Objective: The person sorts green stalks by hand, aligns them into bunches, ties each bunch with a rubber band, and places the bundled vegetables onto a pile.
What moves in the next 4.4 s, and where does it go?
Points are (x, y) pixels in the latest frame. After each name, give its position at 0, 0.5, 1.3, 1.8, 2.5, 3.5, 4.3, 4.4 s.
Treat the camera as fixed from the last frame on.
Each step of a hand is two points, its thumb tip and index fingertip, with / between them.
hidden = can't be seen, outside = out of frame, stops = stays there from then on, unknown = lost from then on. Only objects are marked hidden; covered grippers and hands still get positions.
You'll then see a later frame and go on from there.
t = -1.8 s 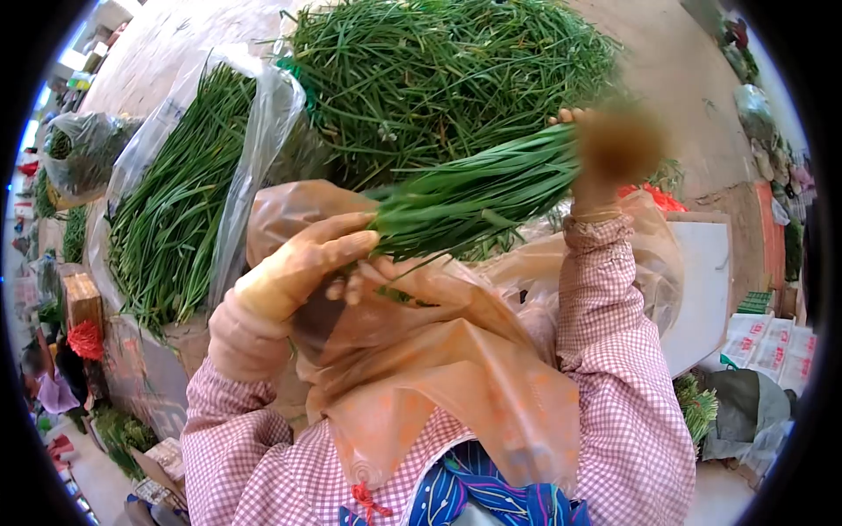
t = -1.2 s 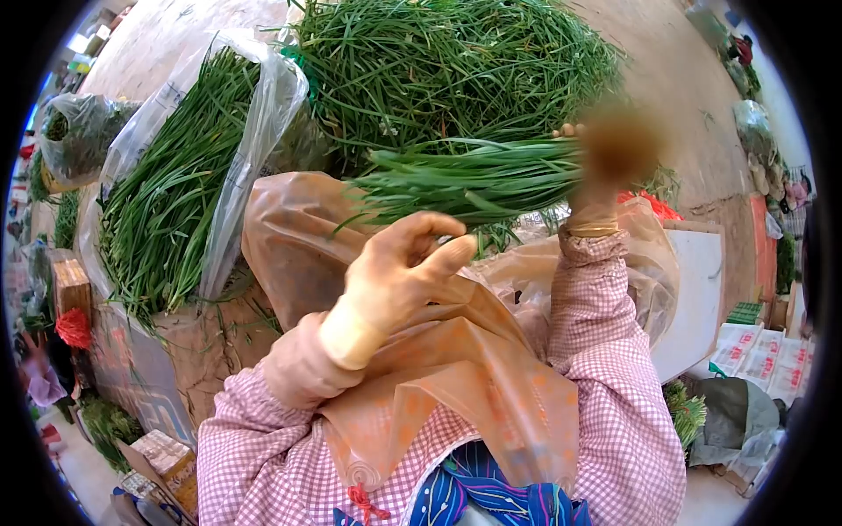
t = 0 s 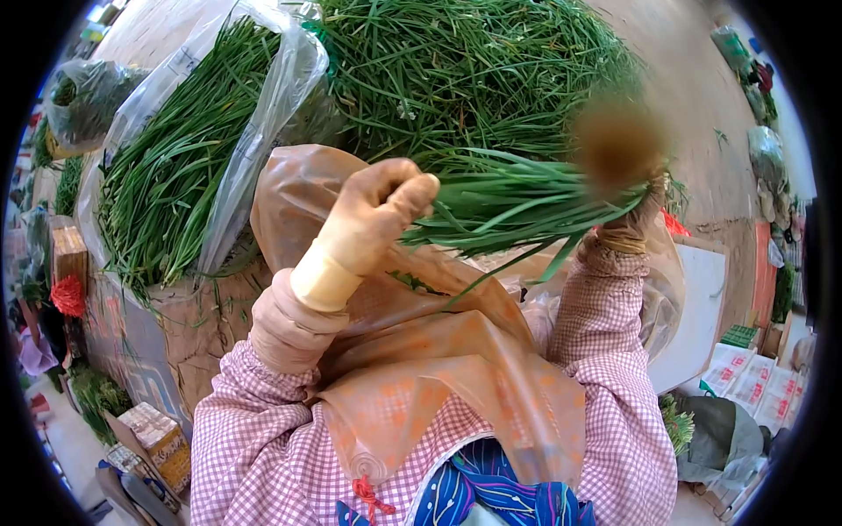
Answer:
bunch of green chives: (526, 204) (557, 154) (449, 119) (472, 118) (513, 153) (509, 167) (530, 178) (536, 177)
left hand: (433, 179)/(428, 195) (406, 182)/(408, 177) (484, 164)/(486, 139) (487, 214)/(496, 194) (487, 273)/(503, 242) (487, 267)/(499, 248) (499, 277)/(516, 253) (506, 278)/(522, 254)
right hand: (655, 155)/(646, 154) (653, 136)/(662, 141) (455, 308)/(441, 295) (574, 186)/(576, 156) (660, 147)/(637, 137) (625, 128)/(626, 126) (697, 145)/(693, 147) (726, 151)/(726, 146)

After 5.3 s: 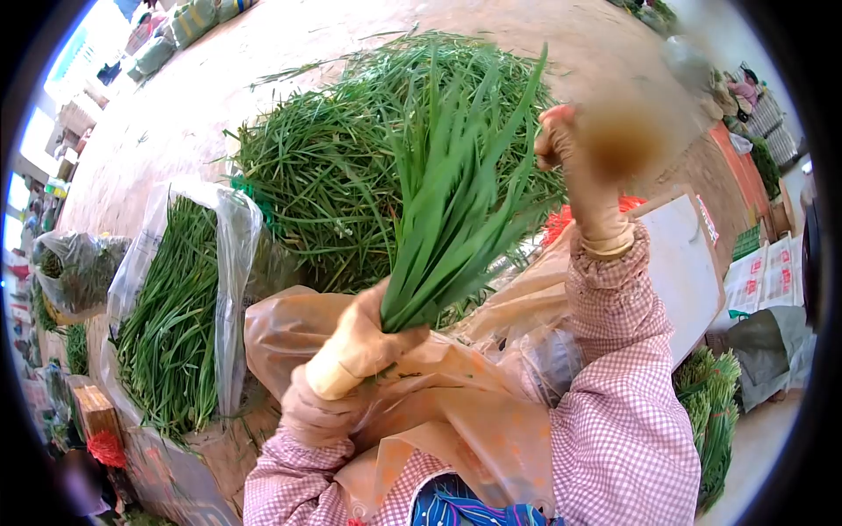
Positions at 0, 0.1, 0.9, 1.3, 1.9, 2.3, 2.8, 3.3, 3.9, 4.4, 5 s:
bunch of green chives: (445, 237) (463, 231) (338, 335) (341, 352) (346, 364) (341, 364) (268, 326) (387, 315) (434, 278) (474, 222) (392, 260)
left hand: (426, 332)/(432, 288) (390, 311)/(405, 242) (274, 366)/(269, 321) (284, 374)/(268, 333) (285, 386)/(277, 340) (286, 380)/(292, 338) (300, 384)/(301, 350) (401, 381)/(413, 351) (389, 316)/(383, 267) (486, 328)/(495, 311) (399, 258)/(403, 225)
right hand: (535, 124)/(533, 126) (520, 145)/(513, 142) (406, 370)/(425, 358) (452, 348)/(443, 347) (415, 277)/(427, 288) (454, 259)/(449, 274) (461, 248)/(450, 251) (403, 299)/(363, 303) (463, 170)/(444, 162) (519, 147)/(518, 148) (491, 269)/(483, 275)

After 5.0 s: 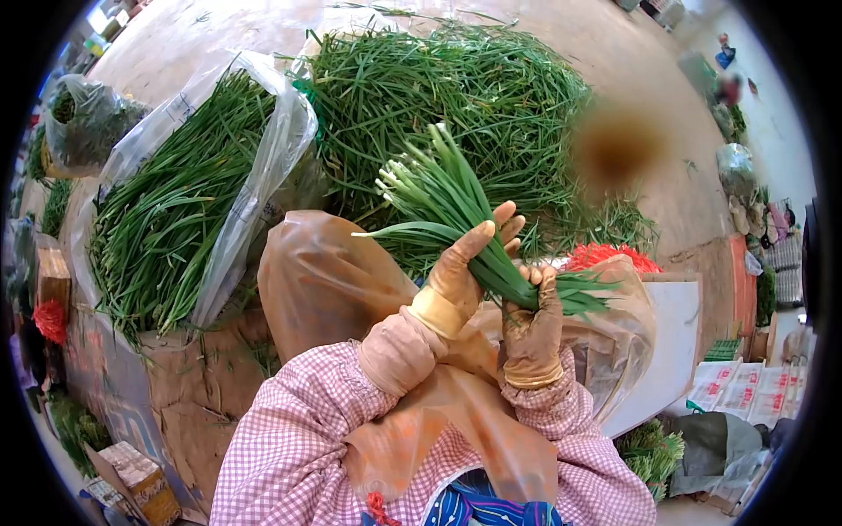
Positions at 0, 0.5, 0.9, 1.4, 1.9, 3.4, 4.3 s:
bunch of green chives: (467, 224) (477, 218) (441, 265) (411, 316) (417, 313) (427, 322) (427, 327)
left hand: (486, 224)/(489, 194) (511, 261)/(509, 232) (451, 339)/(455, 306) (430, 369)/(441, 334) (428, 359)/(439, 330) (416, 345)/(416, 290) (405, 342)/(416, 286)
right hand: (554, 270)/(544, 273) (568, 263)/(550, 245) (587, 260)/(552, 237) (483, 283)/(495, 260) (574, 192)/(570, 193) (492, 273)/(498, 269) (458, 308)/(463, 285)

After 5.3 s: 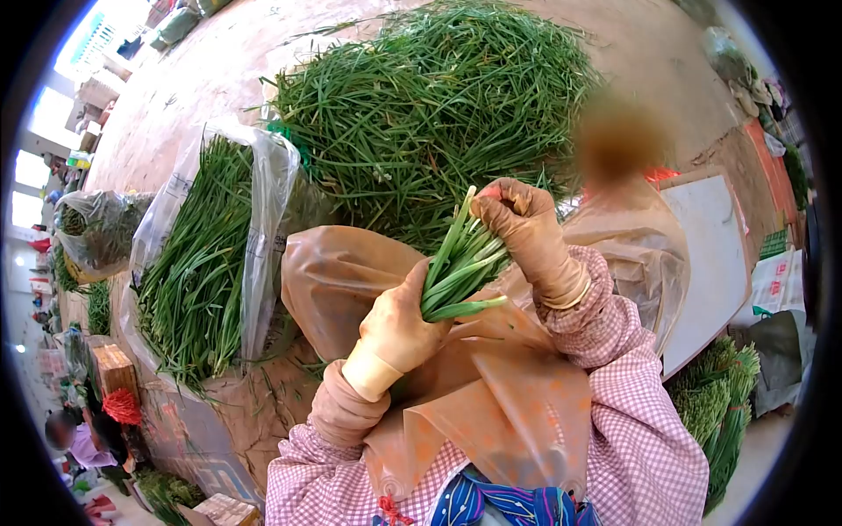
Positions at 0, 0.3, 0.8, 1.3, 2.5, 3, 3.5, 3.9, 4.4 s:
bunch of green chives: (445, 283) (426, 290) (427, 292) (426, 301) (423, 312) (423, 316) (409, 312) (402, 313) (414, 310)
left hand: (456, 308)/(439, 263) (448, 323)/(427, 268) (408, 317)/(416, 251) (409, 327)/(410, 261) (436, 339)/(425, 281) (429, 366)/(443, 315) (418, 361)/(438, 319) (411, 360)/(429, 322) (423, 356)/(441, 314)
right hand: (473, 200)/(475, 204) (575, 148)/(553, 146) (467, 249)/(474, 230) (469, 261)/(461, 247) (465, 253)/(444, 249) (454, 269)/(443, 267) (554, 139)/(541, 139) (498, 184)/(490, 205) (470, 231)/(461, 238)

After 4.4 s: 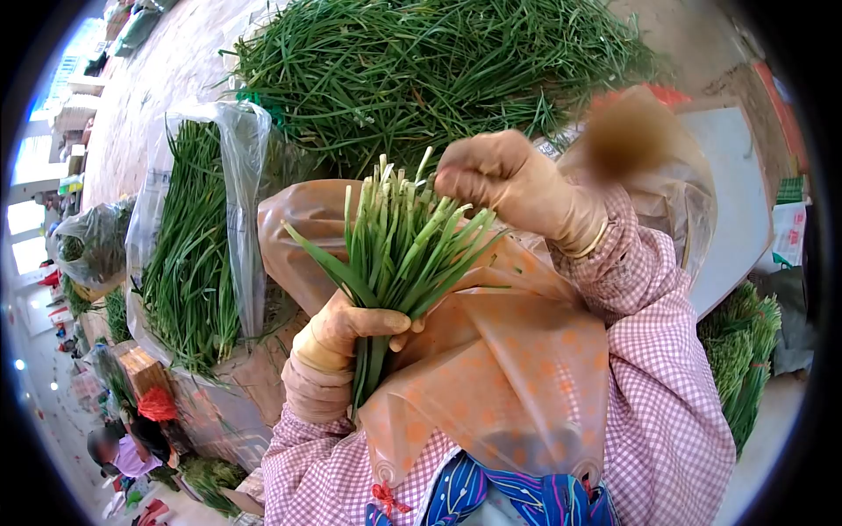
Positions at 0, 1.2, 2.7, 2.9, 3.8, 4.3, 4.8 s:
left hand: (404, 326)/(427, 269) (417, 313)/(432, 268) (365, 278)/(403, 254) (368, 282)/(403, 256) (366, 281)/(402, 259) (364, 285)/(401, 265) (364, 285)/(406, 268)
right hand: (444, 169)/(438, 179) (448, 189)/(432, 176) (411, 238)/(412, 229) (420, 232)/(413, 220) (447, 260)/(441, 241) (532, 155)/(512, 160) (554, 111)/(545, 99)

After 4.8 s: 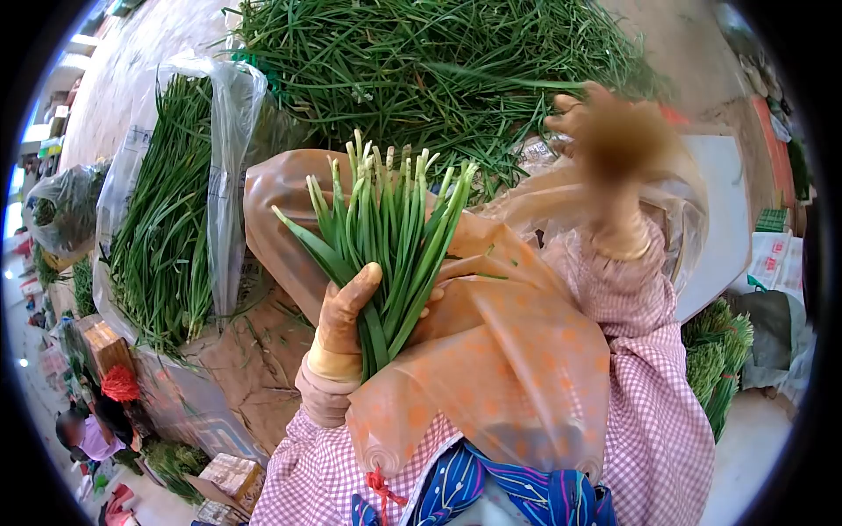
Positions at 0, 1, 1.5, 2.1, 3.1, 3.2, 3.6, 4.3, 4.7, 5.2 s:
bunch of green chives: (384, 256) (396, 248) (441, 252) (458, 268) (531, 187) (563, 185) (701, 177) (752, 228) (720, 231) hidden
left hand: (368, 263)/(408, 250) (398, 270)/(419, 239) (455, 268)/(442, 212) (483, 271)/(488, 236) (561, 131)/(539, 98) (595, 125)/(567, 91) (718, 125)/(701, 82) (682, 209)/(712, 195) (268, 187)/(259, 157) (143, 352)/(133, 349)
right hand: (580, 111)/(569, 99) (494, 182)/(448, 149) (436, 184)/(407, 159) (511, 147)/(459, 125) (711, 224)/(709, 231) (703, 236)/(700, 243) (681, 231)/(726, 152) (746, 256)/(758, 214) (709, 177)/(708, 131) (153, 218)/(146, 206)

